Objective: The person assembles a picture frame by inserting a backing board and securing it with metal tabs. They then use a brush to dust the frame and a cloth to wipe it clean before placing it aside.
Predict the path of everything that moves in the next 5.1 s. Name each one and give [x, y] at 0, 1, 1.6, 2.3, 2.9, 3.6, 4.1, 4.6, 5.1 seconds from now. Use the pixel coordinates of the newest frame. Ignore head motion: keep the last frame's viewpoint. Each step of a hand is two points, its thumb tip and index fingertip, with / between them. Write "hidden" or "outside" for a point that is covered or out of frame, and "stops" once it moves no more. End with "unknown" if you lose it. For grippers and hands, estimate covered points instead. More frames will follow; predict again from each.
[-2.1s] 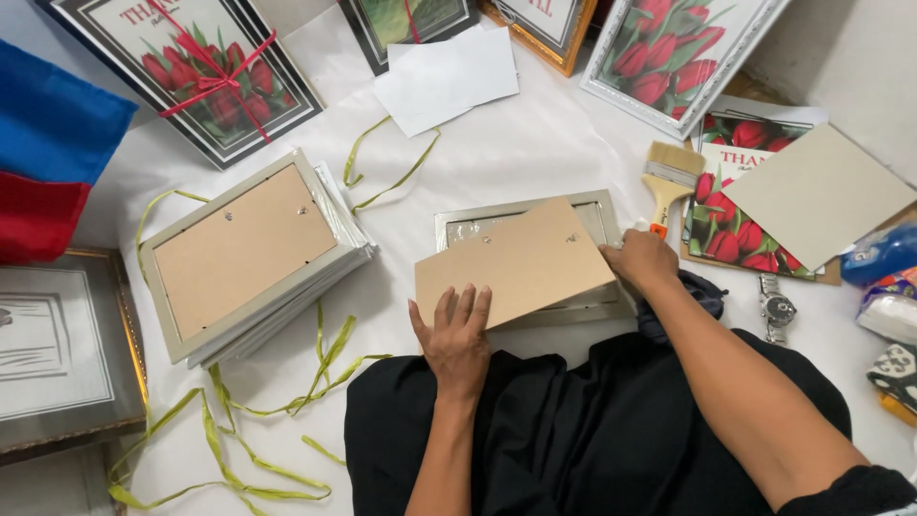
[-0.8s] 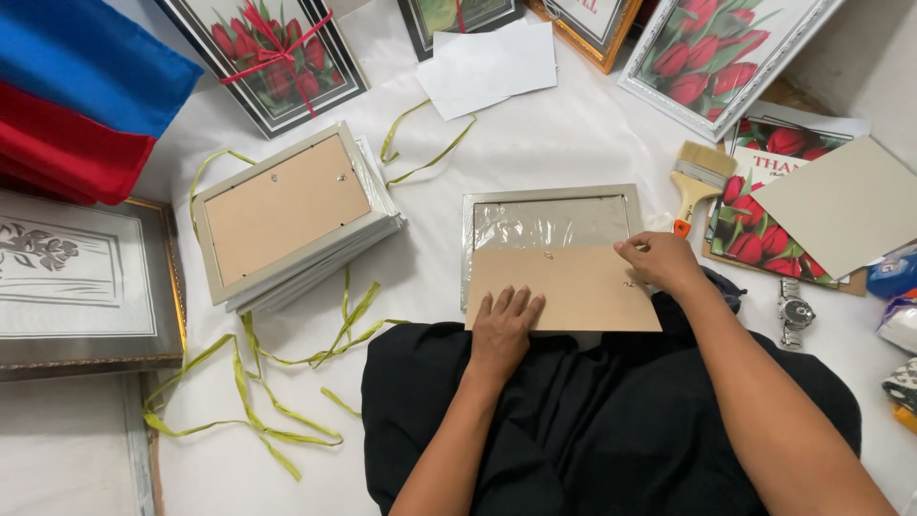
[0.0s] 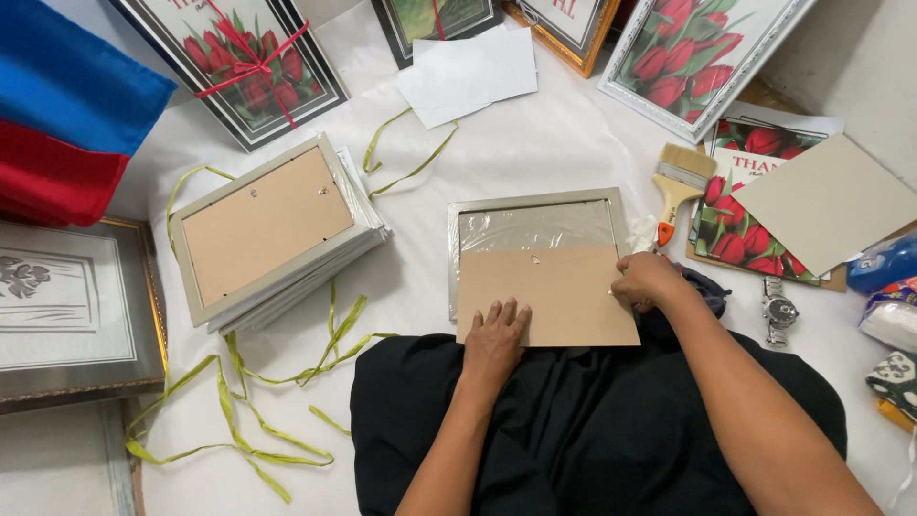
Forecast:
brown backing board: [546, 297] [540, 266] [542, 255] stops
left hand: [516, 347]/[526, 308] [532, 324]/[526, 277] [518, 312]/[472, 273] [509, 304]/[479, 282] [501, 303]/[465, 284] [495, 305]/[471, 282] [494, 304]/[463, 279] [485, 288]/[454, 267] [488, 282]/[460, 263]
right hand: [613, 293]/[622, 271] [596, 288]/[611, 256] [598, 279]/[612, 246] [600, 302]/[603, 280] [602, 299]/[603, 288] [593, 301]/[601, 298] [592, 297]/[603, 297] [624, 271]/[624, 250] [614, 271]/[615, 250]

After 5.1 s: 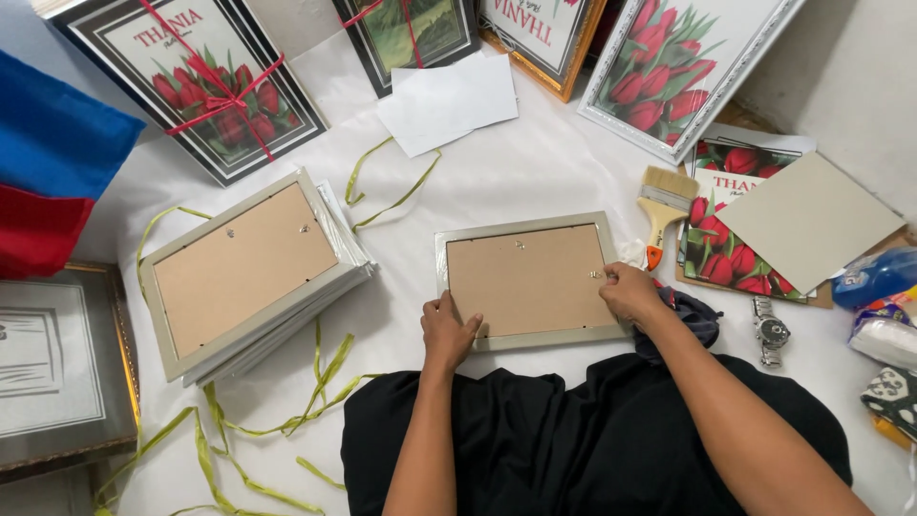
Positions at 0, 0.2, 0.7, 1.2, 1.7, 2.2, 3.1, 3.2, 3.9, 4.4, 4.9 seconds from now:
brown backing board: [529, 281] [529, 281] [528, 283] [527, 281] [523, 280] [530, 290] [536, 293] [536, 294] [531, 290] [558, 233] [569, 227]
silver-grey picture frame: [529, 281] [529, 281] [528, 283] [527, 281] [523, 280] [533, 291] [536, 294] [536, 294] [532, 291] [561, 233] [573, 225]
left hand: [479, 316]/[449, 295] [483, 318]/[449, 296] [478, 318]/[451, 296] [485, 320]/[451, 295] [480, 303]/[450, 283] [472, 293]/[435, 282] [498, 269]/[478, 246] [497, 268]/[476, 247] [476, 318]/[436, 305] [487, 271]/[450, 272] [508, 270]/[468, 261]
right hand: [606, 295]/[605, 273] [604, 299]/[603, 275] [601, 301]/[603, 276] [590, 297]/[602, 274] [583, 279]/[595, 270] [559, 276]/[560, 235] [577, 272]/[583, 241] [579, 271]/[582, 241] [592, 273]/[619, 271] [642, 224]/[639, 192] [648, 221]/[647, 180]

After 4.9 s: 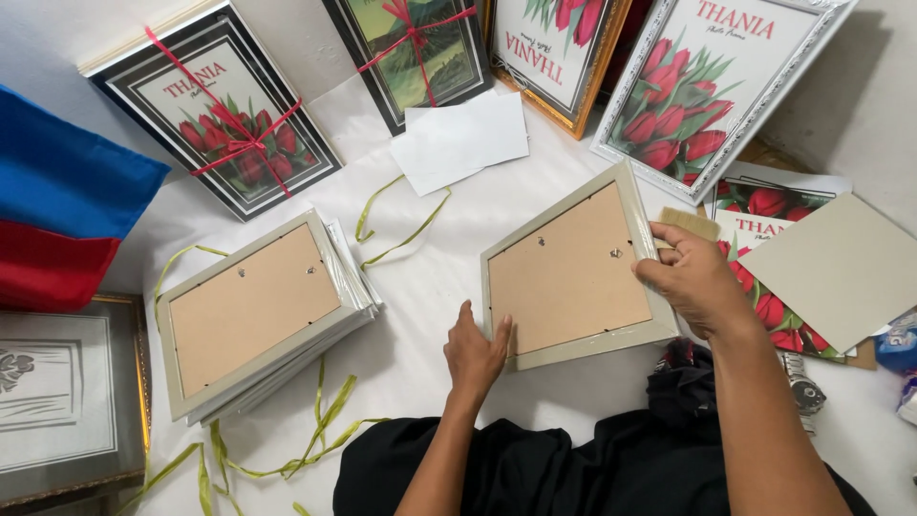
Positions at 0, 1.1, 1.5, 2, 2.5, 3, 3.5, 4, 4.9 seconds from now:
silver-grey picture frame: [572, 274] [478, 288] [472, 282] [473, 290] [472, 293] [464, 292] [464, 297] [453, 286] [449, 286]
paintbrush with orange-tipped handle: [688, 229] [674, 255] [674, 242] [675, 244] [631, 243] [533, 318] [527, 346] [524, 218] [496, 241]
left hand: [506, 317]/[469, 305] [476, 240]/[464, 228] [476, 240]/[469, 225] [473, 238]/[469, 225] [471, 234]/[465, 220] [465, 225]/[456, 220] [457, 226]/[452, 226] [470, 195]/[452, 223] [452, 208]/[437, 227]
right hand: [646, 274]/[647, 230] [657, 281]/[678, 284] [655, 267]/[676, 268] [679, 225]/[691, 228] [662, 231]/[640, 214] [573, 291]/[546, 277] [539, 321]/[535, 315] [567, 199]/[553, 189] [510, 220]/[516, 218]

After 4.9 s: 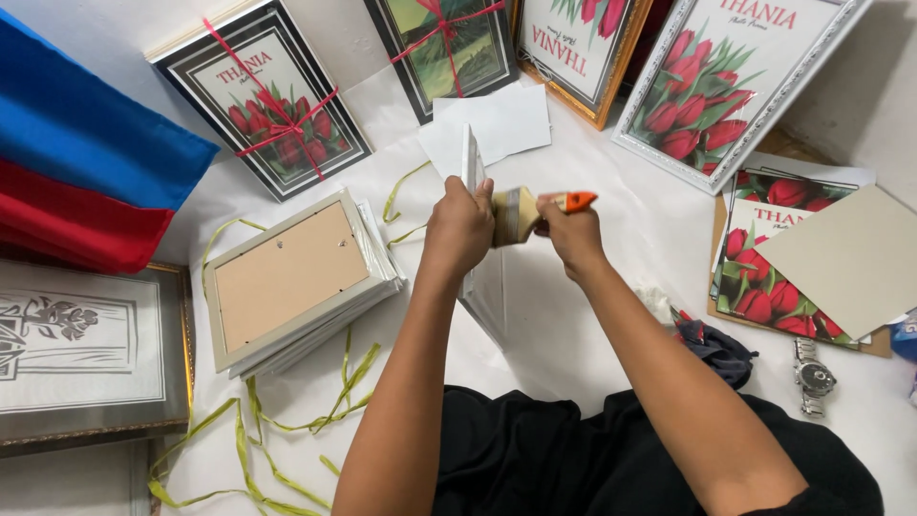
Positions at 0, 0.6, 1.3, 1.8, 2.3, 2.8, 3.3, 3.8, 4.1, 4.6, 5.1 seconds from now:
brown backing board: hidden hidden hidden hidden hidden hidden [569, 252] [597, 270] [609, 276] [597, 268] [557, 273]
silver-grey picture frame: [481, 258] [488, 256] [489, 259] [498, 257] [494, 261] [517, 255] [575, 252] [601, 270] [612, 276] [599, 268] [557, 273]
paintbrush with orange-tipped handle: [530, 212] [548, 261] [567, 186] [563, 313] [690, 271] [729, 291] stops
left hand: [488, 181]/[472, 201] [488, 184]/[472, 200] [497, 177]/[485, 188] [494, 185]/[483, 192] [495, 185]/[486, 196] [529, 184]/[511, 185] [649, 221]/[594, 210] [497, 300]/[473, 303] [505, 291]/[482, 292] [520, 291]/[504, 299] [484, 279]/[465, 295]
right hand: [542, 201]/[547, 201] [570, 252]/[573, 254] [615, 174]/[596, 172] [580, 295]/[585, 297] [736, 250]/[730, 250] [582, 280]/[590, 260] [657, 236]/[633, 227] [665, 264]/[689, 257] [681, 264]/[722, 271] [672, 248]/[715, 250] [623, 265]/[657, 265]

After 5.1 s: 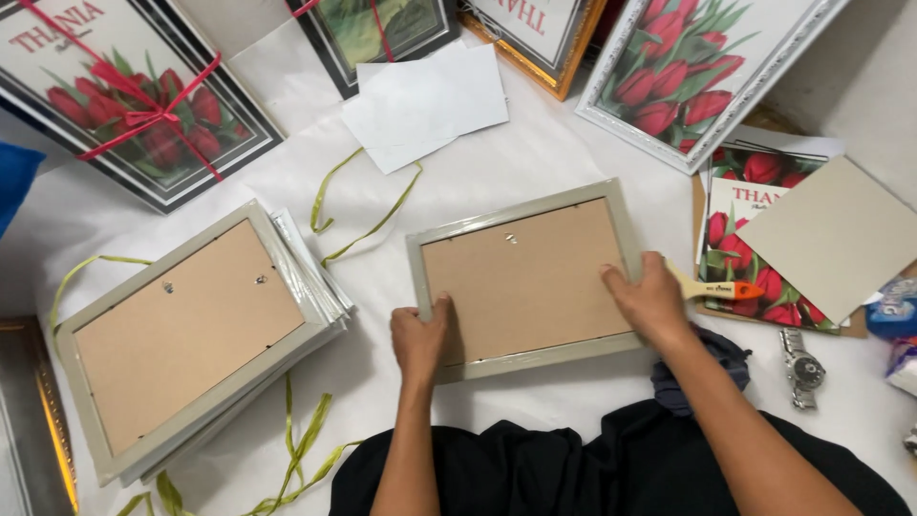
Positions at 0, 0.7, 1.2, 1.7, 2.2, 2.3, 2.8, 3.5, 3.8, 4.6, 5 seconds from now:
brown backing board: [527, 282] [509, 297] [512, 295] [523, 315] stops
silver-grey picture frame: [527, 282] [511, 297] [514, 296] [520, 310] stops
dark grey cloth: [709, 365] [709, 365] [710, 376] [639, 351] [567, 340] [528, 364] [449, 320] [459, 274] [474, 275] [598, 244] [627, 358]
left hand: [444, 299]/[420, 316] [446, 306]/[420, 334] [440, 320]/[414, 326] [489, 370]/[469, 343] [463, 366]/[396, 330] [466, 372]/[396, 331] [471, 383]/[403, 332] [473, 381]/[404, 333] stops
right hand: [603, 271]/[635, 263] [581, 285]/[618, 274] [655, 354]/[666, 323] [619, 313]/[626, 284] [552, 360]/[539, 331] [524, 377]/[511, 350] [438, 330]/[429, 311] [451, 279]/[447, 270] [471, 252]/[472, 243] [605, 241]/[601, 226] [623, 357]/[631, 343]

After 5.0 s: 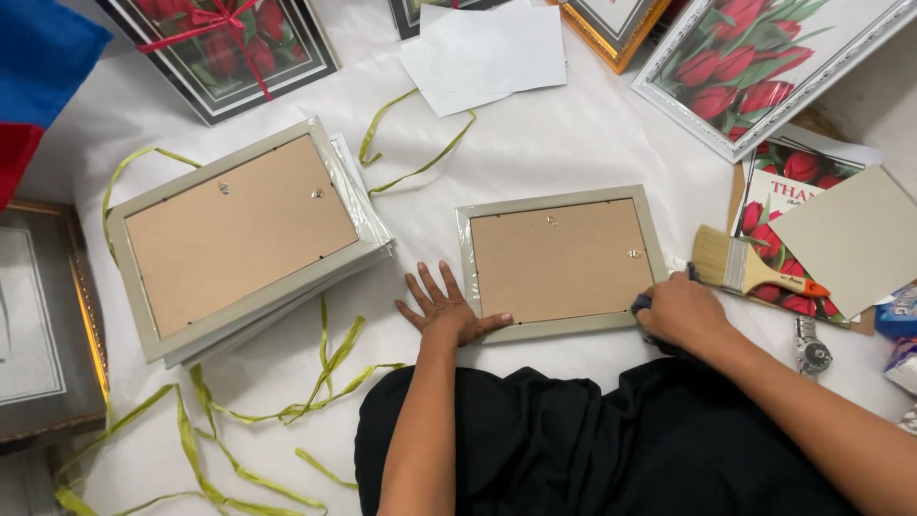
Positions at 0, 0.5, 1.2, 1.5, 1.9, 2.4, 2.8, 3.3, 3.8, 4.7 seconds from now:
silver-grey picture frame: [560, 261] [566, 260] [565, 259] [566, 260] [568, 264] [560, 263] [569, 265] [582, 271] stops
dark grey cloth: [659, 308] [560, 307] [487, 246] [518, 246] [629, 211] [663, 322] [700, 296] [713, 311] [716, 308] [717, 324]
left hand: [509, 315]/[442, 265] [510, 313]/[444, 262] [513, 315]/[446, 265] [513, 315]/[444, 266] [512, 317]/[445, 265] [507, 314]/[438, 262] [508, 310]/[442, 263] [525, 332]/[490, 281] [528, 339]/[516, 334] [608, 373]/[584, 355]
right hand: [648, 314]/[654, 304] [542, 329]/[538, 321] [480, 253]/[480, 246] [510, 241]/[503, 231] [633, 215]/[622, 201] [681, 347]/[652, 326] [705, 304]/[703, 267] [689, 319]/[688, 295] [696, 351]/[720, 310] [737, 339]/[726, 320]

